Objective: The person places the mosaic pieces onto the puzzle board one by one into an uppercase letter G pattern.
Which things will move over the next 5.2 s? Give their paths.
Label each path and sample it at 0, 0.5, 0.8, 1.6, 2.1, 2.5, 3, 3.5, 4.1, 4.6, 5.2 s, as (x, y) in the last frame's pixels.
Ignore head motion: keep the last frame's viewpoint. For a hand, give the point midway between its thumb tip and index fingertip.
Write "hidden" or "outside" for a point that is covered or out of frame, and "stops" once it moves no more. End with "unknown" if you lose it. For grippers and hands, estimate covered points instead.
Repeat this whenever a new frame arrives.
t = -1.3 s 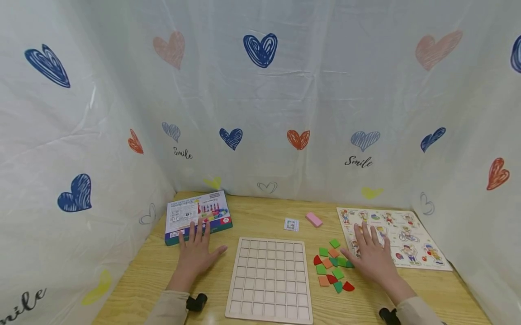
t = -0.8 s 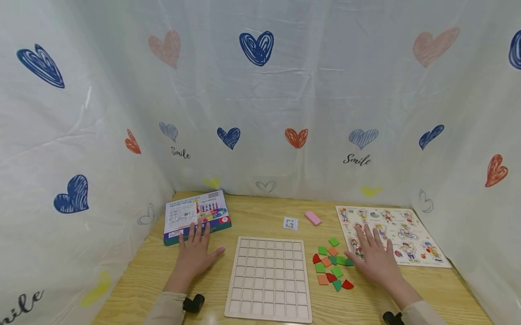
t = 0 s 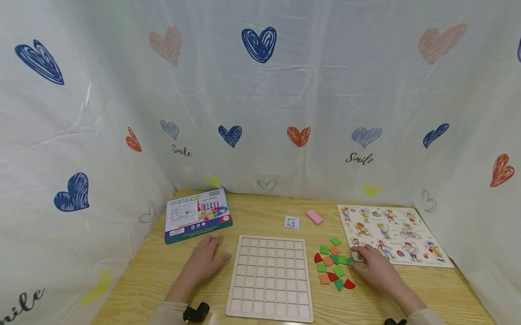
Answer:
dark green quarter-circle tile: (350, 261) (350, 262) (350, 264) (349, 264) (341, 258) (325, 254) (302, 251) (287, 249) (269, 247) (258, 248) (257, 249)
left hand: (223, 248) (235, 264) (237, 269) (236, 270) (236, 269) (237, 270) (238, 269) (242, 267) stops
right hand: (349, 261) (348, 267) (349, 269) (350, 266) (341, 259) (324, 255) (301, 251) (286, 248) (268, 246) (256, 247) (255, 252)

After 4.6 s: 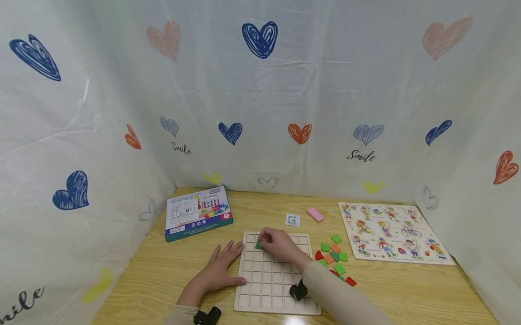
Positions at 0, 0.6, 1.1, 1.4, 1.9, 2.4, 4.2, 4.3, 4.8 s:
light green square tile: (325, 246) (325, 246) (325, 246) (325, 246) (325, 246) hidden (323, 245) (322, 244) (309, 244)
right hand: (256, 245) (256, 250) (257, 248) (263, 246) (282, 248) (309, 247) (322, 246) (321, 245) (307, 244)

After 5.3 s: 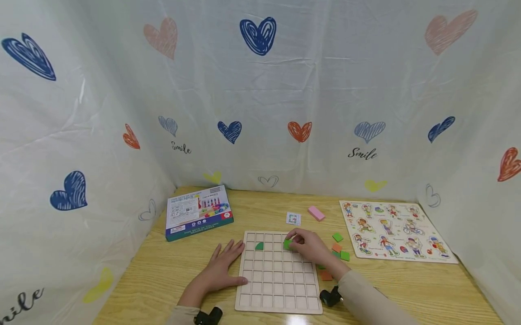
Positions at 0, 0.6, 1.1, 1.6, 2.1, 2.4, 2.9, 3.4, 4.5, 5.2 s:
light green square tile: (287, 245) (270, 245) stops
orange square tile: (337, 247) (337, 247) (337, 247) (337, 247) (337, 247) (337, 247) (337, 247) (337, 247) (334, 247) (320, 245)
right hand: (286, 244) (267, 245) (265, 248) (265, 248) (277, 246) (291, 245) (319, 245) (332, 247) (331, 247) (319, 244)

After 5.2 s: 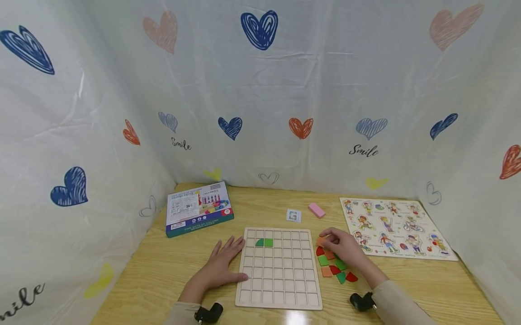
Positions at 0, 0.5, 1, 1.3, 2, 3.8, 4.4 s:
orange square tile: (321, 242) (299, 241) (281, 241) stops
right hand: (319, 242) (297, 240) (280, 242) (275, 242) (274, 245) (334, 254) (333, 255)

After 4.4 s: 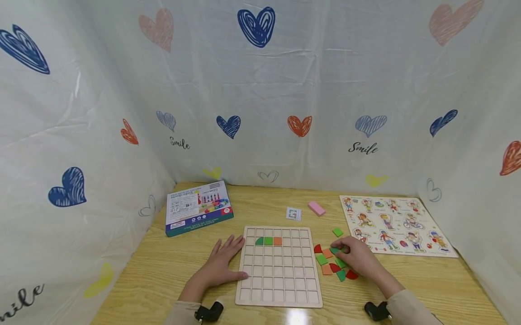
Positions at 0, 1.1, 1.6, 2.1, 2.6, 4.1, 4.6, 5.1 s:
dark green quarter-circle tile: (335, 251) (329, 241) (313, 240) (297, 240) (287, 241) stops
right hand: (333, 253) (326, 242) (311, 240) (294, 239) (285, 238) (283, 243) (300, 241) (327, 238)

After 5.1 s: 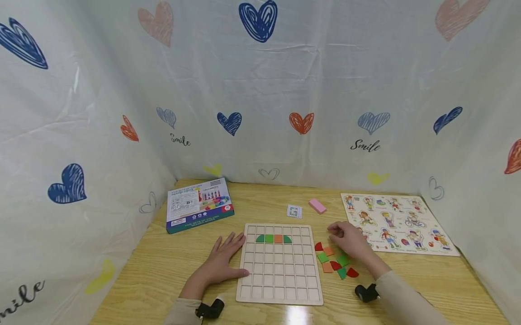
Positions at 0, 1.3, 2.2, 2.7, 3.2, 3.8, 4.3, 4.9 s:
light green square tile: hidden (334, 234) (310, 239) (284, 244) (266, 247) (259, 246) stops
right hand: (328, 236) (331, 237) (309, 239) (282, 245) (263, 247) (256, 248) (256, 250) (261, 253)

